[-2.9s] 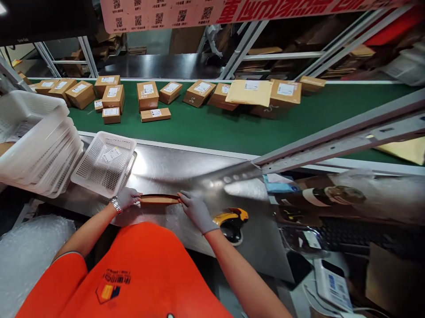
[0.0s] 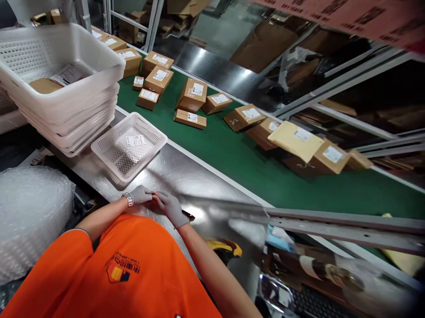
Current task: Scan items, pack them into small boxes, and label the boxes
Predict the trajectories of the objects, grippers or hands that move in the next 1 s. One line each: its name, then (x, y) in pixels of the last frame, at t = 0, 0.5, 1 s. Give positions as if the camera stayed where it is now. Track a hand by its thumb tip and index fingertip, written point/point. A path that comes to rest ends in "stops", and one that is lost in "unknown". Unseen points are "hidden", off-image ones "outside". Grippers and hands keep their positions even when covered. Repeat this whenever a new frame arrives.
flat brown cardboard box: (166, 209) (175, 211) (168, 205)
left hand: (153, 197)/(152, 202) (154, 197)/(158, 194) (154, 198)/(156, 193)
right hand: (154, 197)/(150, 194) (154, 202)/(152, 188) (188, 212)/(184, 209)

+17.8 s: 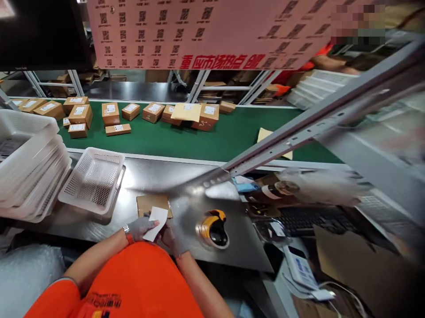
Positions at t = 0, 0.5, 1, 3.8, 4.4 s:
white shipping label: (156, 223) (166, 228) (154, 214) (170, 226) (153, 207)
right hand: (157, 217)/(150, 217) (171, 221)/(168, 222) (166, 230)/(160, 228) unknown

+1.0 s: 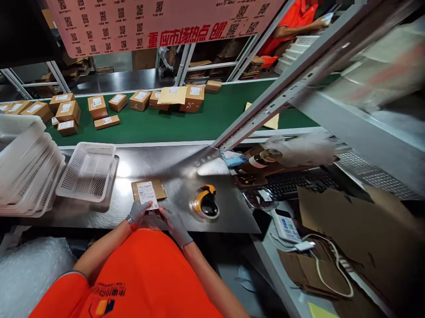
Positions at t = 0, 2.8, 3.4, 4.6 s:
white shipping label: (147, 195) (164, 205) (149, 191) (147, 193)
left hand: (156, 200)/(153, 201) (151, 210)/(152, 212) (140, 200)/(142, 198) (128, 221)/(126, 208)

